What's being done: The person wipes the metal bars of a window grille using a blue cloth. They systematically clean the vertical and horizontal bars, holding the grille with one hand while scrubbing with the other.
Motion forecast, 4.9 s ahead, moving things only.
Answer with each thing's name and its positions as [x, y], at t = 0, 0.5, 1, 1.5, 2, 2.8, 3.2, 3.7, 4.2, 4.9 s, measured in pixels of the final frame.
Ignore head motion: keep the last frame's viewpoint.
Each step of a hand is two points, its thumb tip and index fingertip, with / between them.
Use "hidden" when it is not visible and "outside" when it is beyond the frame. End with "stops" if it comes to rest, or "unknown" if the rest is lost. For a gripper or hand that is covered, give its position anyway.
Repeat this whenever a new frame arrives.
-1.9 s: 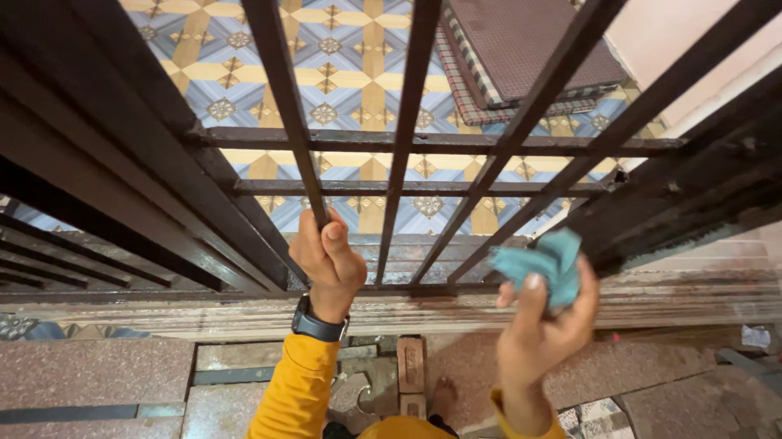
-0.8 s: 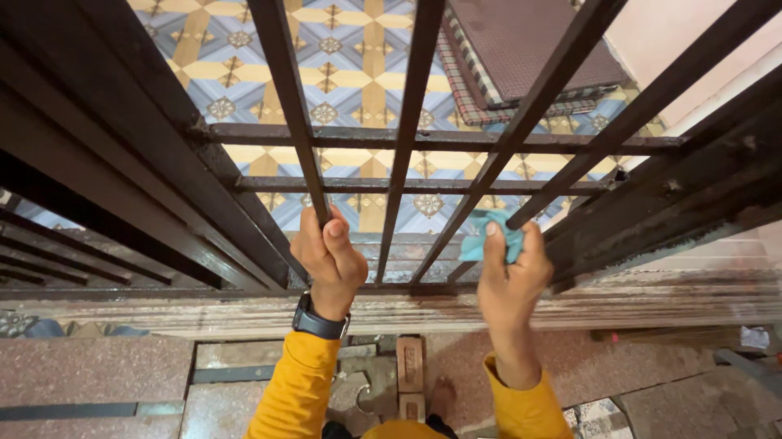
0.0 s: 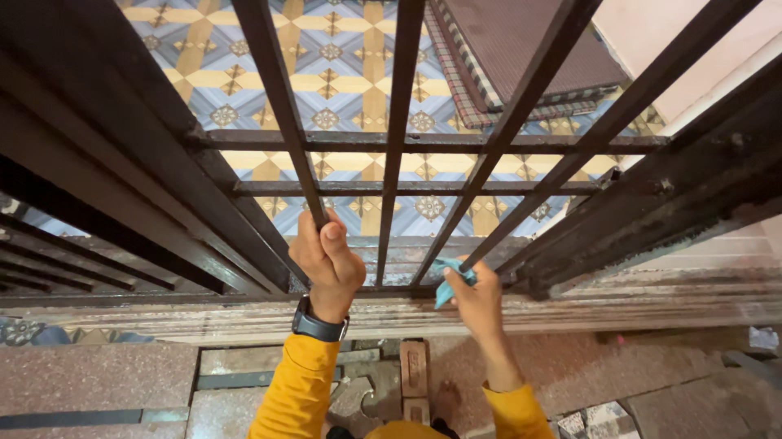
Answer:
blue cloth: [450, 279] [494, 228] [446, 279] [498, 232] [459, 264] [577, 240] [543, 231] [512, 248] [505, 259] [562, 220]
left hand: [328, 221]/[337, 223] [332, 222]/[340, 221] [331, 224]/[339, 222] [331, 223]/[341, 222] [329, 221]/[340, 220] [325, 221]/[335, 223] [328, 222]/[338, 220] [429, 258]/[375, 233] [449, 217]/[370, 199] [450, 217]/[366, 195]
right hand: [446, 268]/[449, 265] [500, 217]/[504, 218] [450, 274]/[457, 268] [498, 224]/[499, 223] [462, 257]/[465, 251] [569, 244]/[598, 221] [551, 219]/[549, 226] [513, 238]/[521, 252] [509, 249]/[513, 261] [566, 202]/[575, 200]

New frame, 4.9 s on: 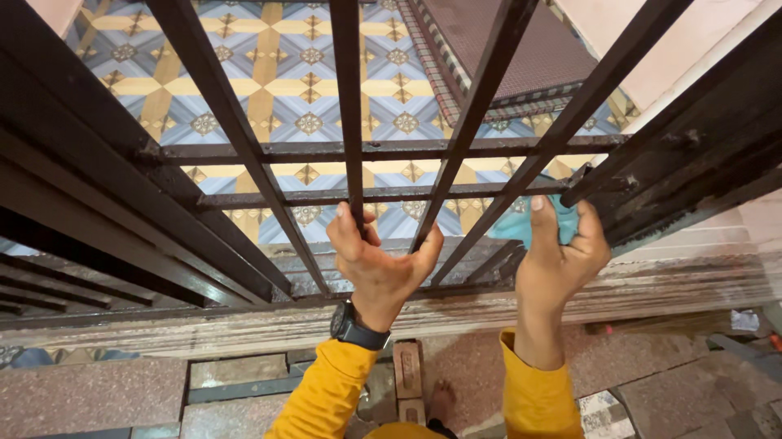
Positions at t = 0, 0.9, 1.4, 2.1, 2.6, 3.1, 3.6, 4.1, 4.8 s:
blue cloth: [538, 217] [470, 284] [518, 240] [473, 278] [620, 224] [586, 219] [592, 214] [517, 259] [541, 244]
left hand: [429, 221]/[341, 206] [430, 221]/[338, 208] [427, 221]/[335, 209] [426, 222]/[332, 207] [424, 223]/[330, 210] stops
right hand: [541, 199]/[549, 197] [463, 279]/[465, 272] [519, 233]/[528, 221] [473, 276]/[480, 264] [600, 224]/[645, 201] [576, 209]/[587, 211] [590, 197]/[593, 206] [517, 253]/[520, 251] [539, 236]/[541, 245]

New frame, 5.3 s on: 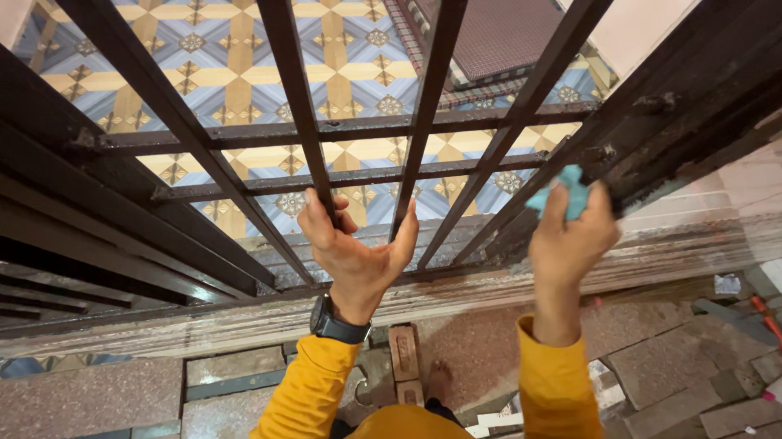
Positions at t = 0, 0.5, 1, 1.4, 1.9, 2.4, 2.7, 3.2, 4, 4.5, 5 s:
blue cloth: [562, 194] [481, 254] [595, 190] [627, 148] [528, 216] [484, 258] [502, 263] [529, 184] [457, 256] [455, 256] [461, 259]
left hand: [408, 204]/[308, 194] [404, 201]/[304, 194] [408, 205]/[306, 194] [410, 203]/[309, 192] [410, 201]/[310, 191] [410, 203]/[311, 192] [411, 204]/[312, 189] [413, 203]/[315, 188] [415, 207]/[315, 192] [391, 312]/[356, 262] [406, 340]/[362, 304]
right hand: [561, 181]/[558, 190] [481, 250]/[479, 251] [596, 183]/[628, 132] [622, 132]/[622, 131] [525, 214]/[524, 212] [482, 258]/[480, 255] [497, 269]/[511, 249] [519, 180]/[526, 162] [459, 256]/[472, 241] stops

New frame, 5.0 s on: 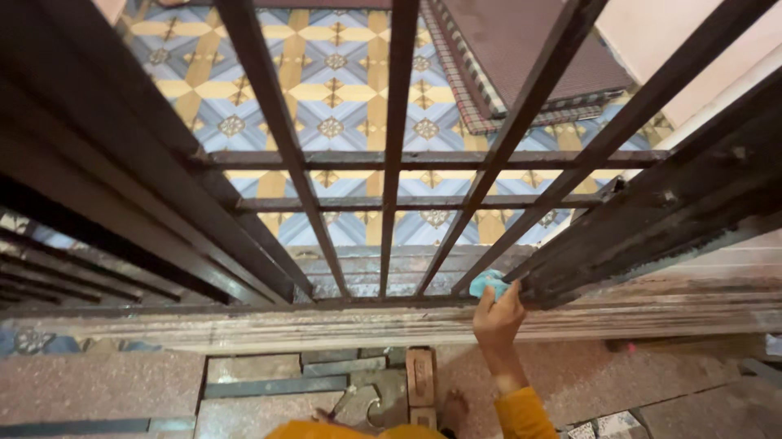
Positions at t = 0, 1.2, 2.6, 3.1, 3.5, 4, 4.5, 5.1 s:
blue cloth: [489, 285] [514, 298] [497, 236] [447, 286] [462, 299] [433, 243] [440, 239] [436, 276]
left hand: [442, 365]/[403, 323] [418, 221]/[401, 218] [408, 232]/[400, 209] [402, 237]/[398, 211] [389, 251]/[402, 215] [389, 253]/[401, 215] [390, 263]/[402, 217] [411, 212]/[392, 208]
right hand: [490, 285]/[505, 274] [500, 295]/[538, 285] [500, 233]/[500, 223] [452, 289]/[462, 270] [464, 303]/[480, 270] [433, 245]/[437, 230] [435, 246]/[441, 242] [426, 274]/[424, 249]

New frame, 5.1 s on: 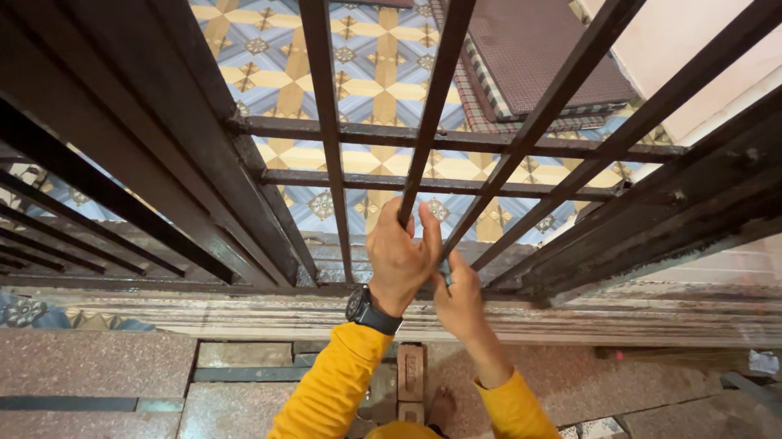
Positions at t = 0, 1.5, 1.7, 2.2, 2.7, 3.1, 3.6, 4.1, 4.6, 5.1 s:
blue cloth: [445, 271] [445, 295] [441, 289] [397, 243] [392, 221] [411, 217] [427, 224] [409, 209] [426, 214] [413, 262]
left hand: [427, 204]/[409, 199] [429, 234]/[405, 202] [422, 271]/[387, 231] [352, 254]/[348, 252] [409, 265]/[385, 231] [420, 227]/[411, 211] [445, 230]/[420, 203] [426, 198]/[409, 194] [434, 207]/[417, 198] [418, 259]/[412, 251]
right hand: [435, 269]/[435, 244] [429, 304]/[446, 276] [451, 313]/[461, 274] [407, 260]/[430, 212] [405, 236]/[419, 200] [432, 283]/[439, 227] [501, 217]/[511, 213] [483, 225]/[502, 231] [501, 224]/[516, 230] [501, 229]/[514, 238]

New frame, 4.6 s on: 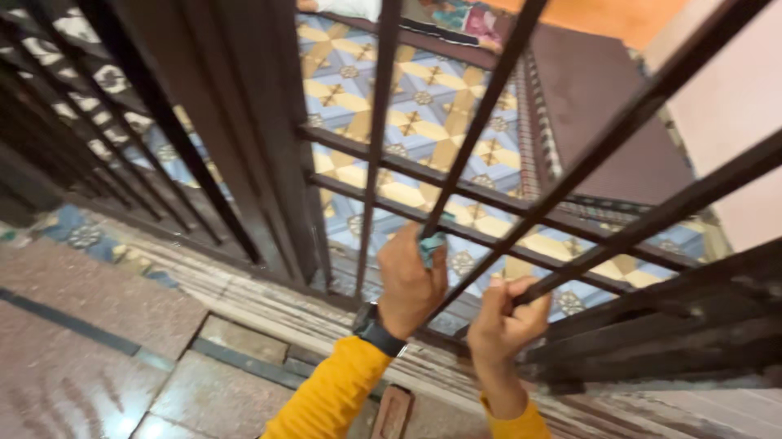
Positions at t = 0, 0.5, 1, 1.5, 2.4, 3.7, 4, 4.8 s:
blue cloth: [430, 245] [409, 290] [424, 268] [422, 278] [419, 277] [403, 308] [422, 274] [411, 286]
left hand: [440, 241]/[426, 228] [415, 289]/[411, 279] [425, 272]/[416, 247] [419, 277]/[422, 266] [419, 285]/[419, 261] [408, 316]/[400, 288] [422, 286]/[422, 255] [413, 287]/[418, 276]

